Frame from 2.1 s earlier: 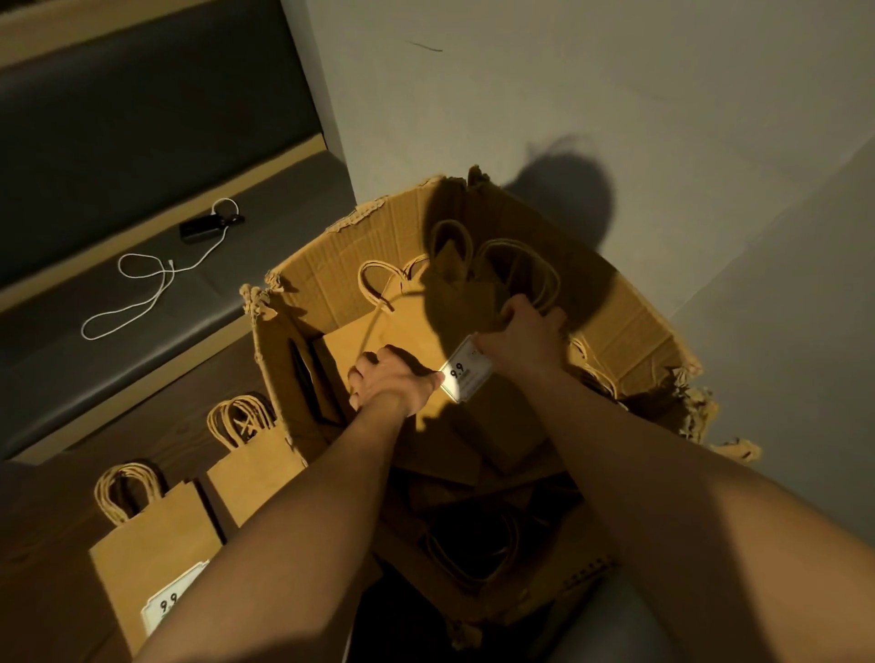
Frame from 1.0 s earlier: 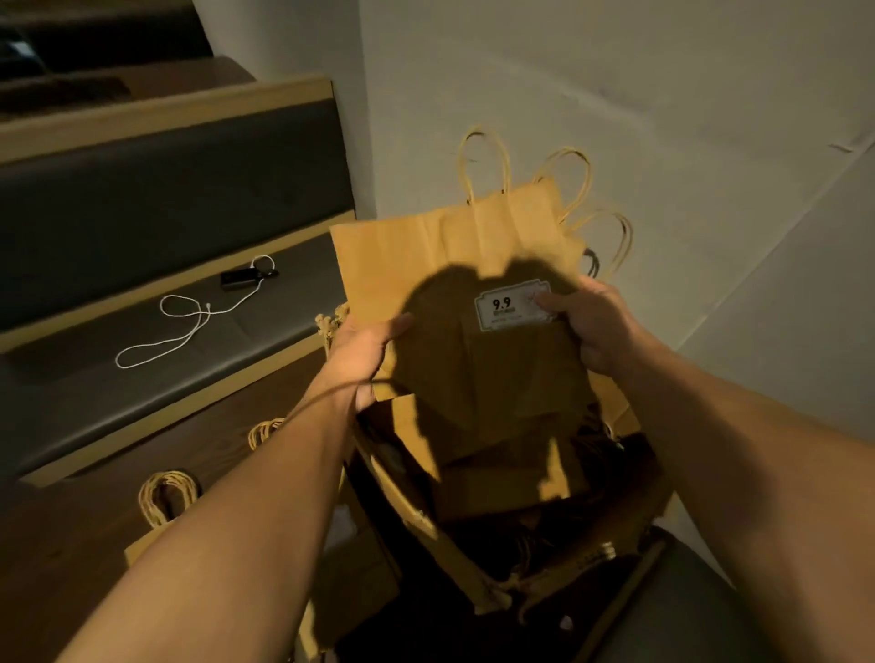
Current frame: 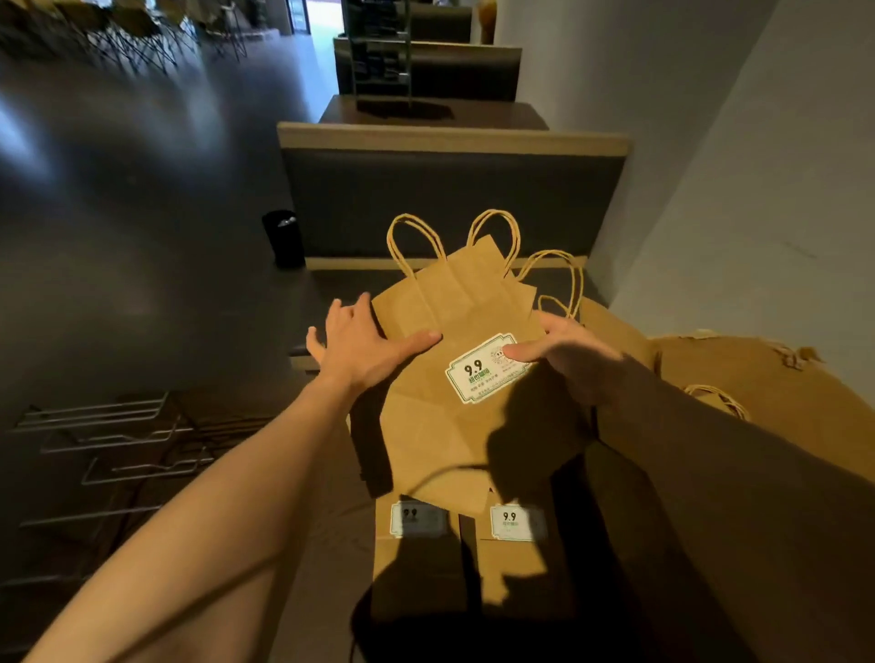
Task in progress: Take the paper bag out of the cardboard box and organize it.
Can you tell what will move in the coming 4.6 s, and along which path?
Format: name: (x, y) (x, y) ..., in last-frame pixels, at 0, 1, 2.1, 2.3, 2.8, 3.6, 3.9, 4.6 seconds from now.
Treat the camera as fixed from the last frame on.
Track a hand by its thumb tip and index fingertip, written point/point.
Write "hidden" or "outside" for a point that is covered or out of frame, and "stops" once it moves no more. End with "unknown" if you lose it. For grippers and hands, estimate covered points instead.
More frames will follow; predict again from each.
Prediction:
bunch of narrow brown paper bags: (472, 369) (393, 392) (399, 392) (430, 410) (442, 401) (307, 413) (288, 430) (271, 459)
wide brown paper bag: (602, 349) (593, 369) (594, 386) (615, 387) (625, 351) (349, 412) (332, 434) (326, 451)
left hand: (438, 331)/(373, 297) (356, 374)/(346, 371) (371, 372)/(368, 371) (412, 388)/(408, 388) (426, 382)/(420, 384) (293, 376)/(322, 384) (270, 406)/(287, 404) (243, 444)/(254, 440)
right hand: (497, 357)/(492, 341) (474, 324)/(473, 312) (483, 366)/(507, 322) (505, 471)/(528, 393) (567, 348)/(567, 349) (335, 415)/(318, 367) (360, 405)/(384, 395) (377, 443)/(374, 428)

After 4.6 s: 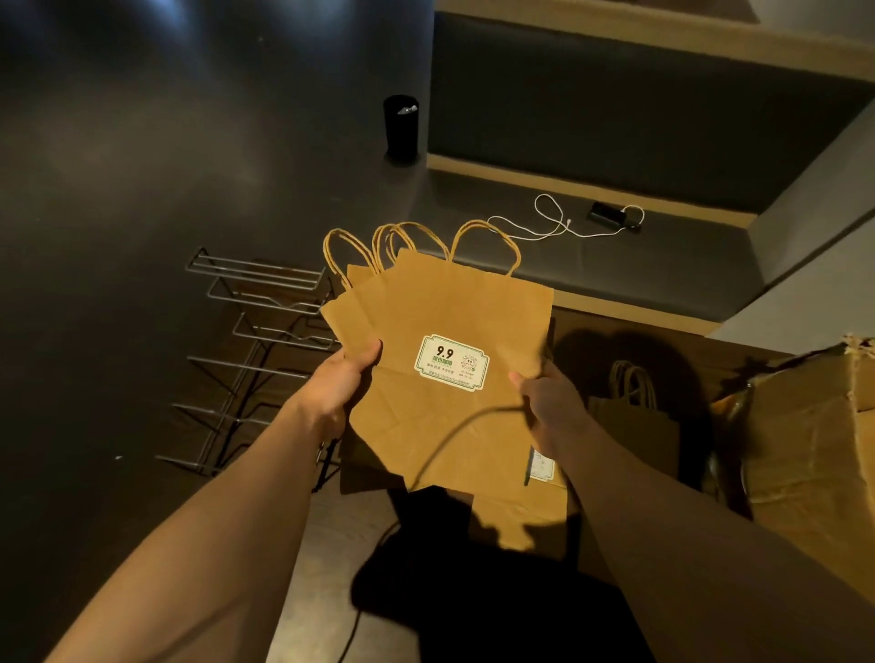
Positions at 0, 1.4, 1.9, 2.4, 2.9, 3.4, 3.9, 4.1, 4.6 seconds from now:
bunch of narrow brown paper bags: (403, 362) (431, 304) (405, 328) (412, 338) (498, 389) (548, 400) (545, 363) (509, 342) (484, 350)
wide brown paper bag: (458, 369) (495, 299) (469, 322) (473, 330) (431, 372) (458, 394) (419, 366) (430, 356) (429, 341)
left hand: (381, 340)/(388, 338) (390, 283)/(396, 276) (367, 302)/(371, 293) (376, 308)/(377, 298) (450, 376)/(438, 351) (480, 402)/(462, 374) (419, 372)/(411, 358) (435, 353)/(437, 329) (426, 316)/(482, 359)

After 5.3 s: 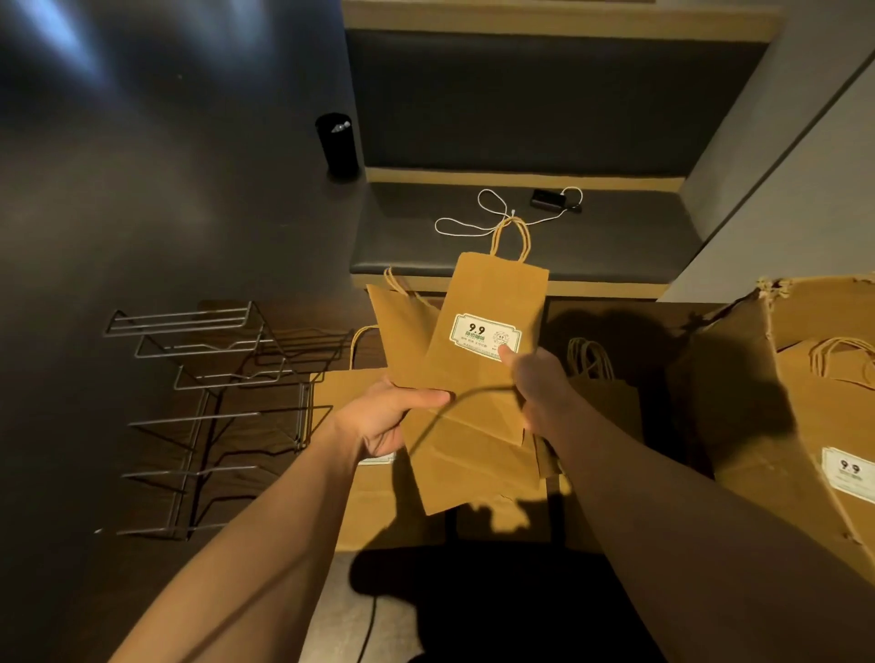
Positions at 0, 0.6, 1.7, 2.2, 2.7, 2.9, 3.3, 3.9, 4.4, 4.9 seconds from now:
bunch of narrow brown paper bags: (479, 362) (482, 350) (544, 362) (510, 442) (505, 432) (499, 443) (481, 458) stops
wide brown paper bag: (410, 349) (371, 327) (424, 318) (417, 313) (388, 308) (392, 298) (468, 331) (472, 399) (479, 452) (403, 365)
left hand: (459, 410)/(466, 381) (419, 403)/(436, 380) (411, 331)/(409, 321) (379, 343)/(383, 327) (366, 343)/(364, 329) (376, 349)/(371, 338) (424, 340)/(426, 325) (342, 327)/(362, 327) (414, 401)/(411, 401) (340, 386)/(347, 379)
right hand: (499, 346)/(503, 346) (517, 342)/(513, 336) (567, 367)/(565, 345) (542, 430)/(546, 408) (547, 425)/(542, 408) (531, 436)/(532, 419) (550, 349)/(519, 369) (510, 345)/(489, 315) (462, 381)/(435, 361) (466, 398)/(468, 378)

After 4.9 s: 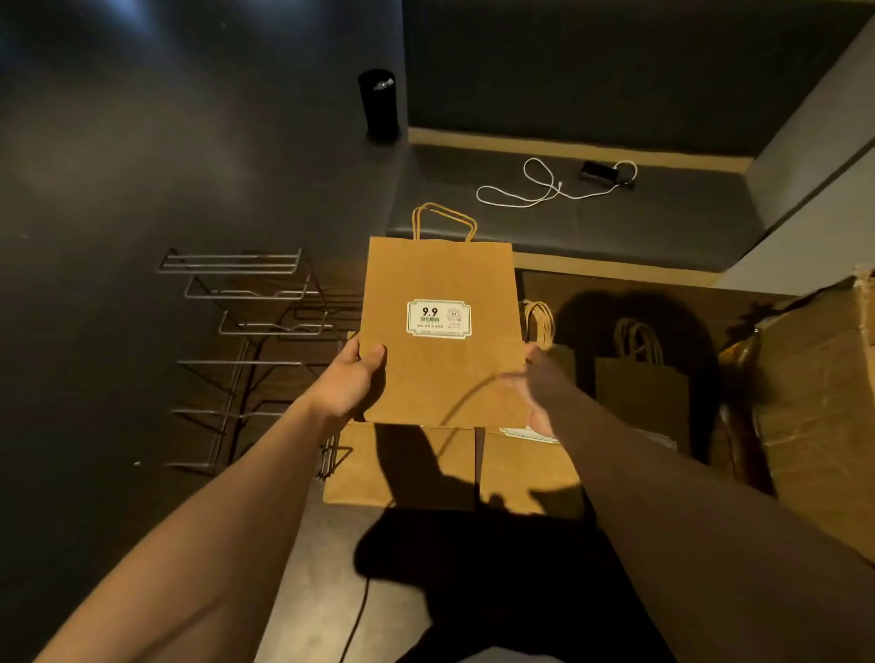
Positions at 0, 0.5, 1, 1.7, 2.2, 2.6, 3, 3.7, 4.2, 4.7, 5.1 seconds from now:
bunch of narrow brown paper bags: (530, 451) (530, 451) (530, 451) (528, 424) (540, 428) (534, 431) (536, 467) stops
wide brown paper bag: (442, 332) (406, 406) (404, 416) (407, 417) (410, 392) stops
left hand: (380, 346)/(387, 340) (344, 377)/(336, 382) (352, 426)/(333, 412) (386, 401)/(373, 389) (497, 467)/(493, 473) (500, 470)/(491, 474) (680, 345)/(687, 359) outside/(841, 420) (860, 423)/(792, 409) outside outside
right hand: (509, 369)/(511, 350) (459, 441)/(467, 411) (459, 450)/(463, 450) (495, 423)/(515, 415) (575, 468)/(577, 467) (579, 477)/(581, 472) (723, 341)/(696, 346) outside outside outside outside

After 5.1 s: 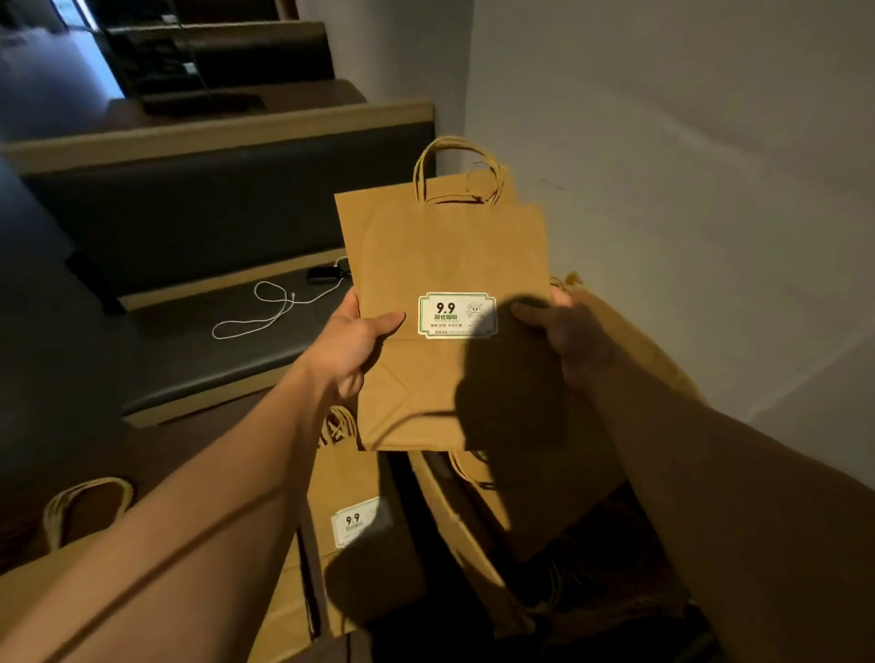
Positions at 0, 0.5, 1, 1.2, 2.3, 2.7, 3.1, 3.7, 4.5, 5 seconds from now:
bunch of wide brown paper bags: (458, 321) (244, 429) (172, 487) (170, 477) (228, 358) (140, 500) (138, 467) (105, 538) (143, 609) (150, 627)
left hand: (402, 317)/(392, 287) (100, 446)/(108, 424) outside outside outside outside outside outside outside outside
right hand: (509, 312)/(511, 300) (291, 386)/(308, 372) (234, 440)/(247, 416) (219, 440)/(216, 431) (217, 388)/(211, 391) (156, 489)/(151, 498) (145, 474)/(136, 449) (118, 510)/(131, 515) (145, 597)/(184, 555) (139, 633)/(167, 608)

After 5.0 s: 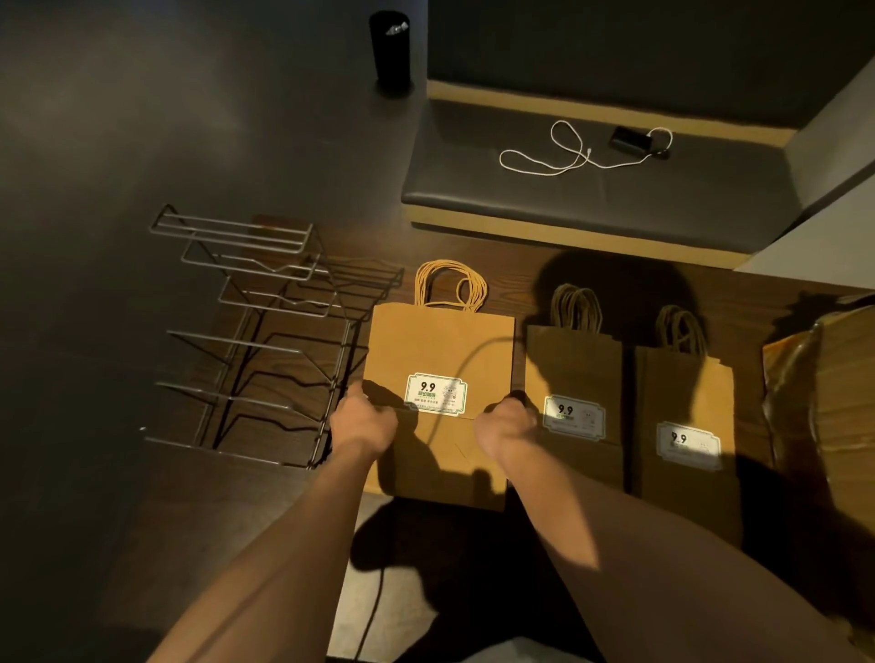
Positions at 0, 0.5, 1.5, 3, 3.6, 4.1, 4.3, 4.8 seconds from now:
bunch of wide brown paper bags: (437, 401) (433, 395) (381, 333) stops
small bunch of wide brown paper bags: hidden hidden outside hidden hidden (752, 318) (729, 315) (696, 334)
left hand: (384, 410)/(372, 392) (402, 377)/(379, 358) outside outside (802, 81)/(843, 119) (589, 290)/(577, 269) (548, 262)/(557, 258) (519, 283)/(514, 270)
right hand: (490, 420)/(500, 411) (521, 395)/(523, 383) outside outside outside (719, 266)/(715, 249) (711, 279)/(714, 263) (724, 309)/(727, 288)

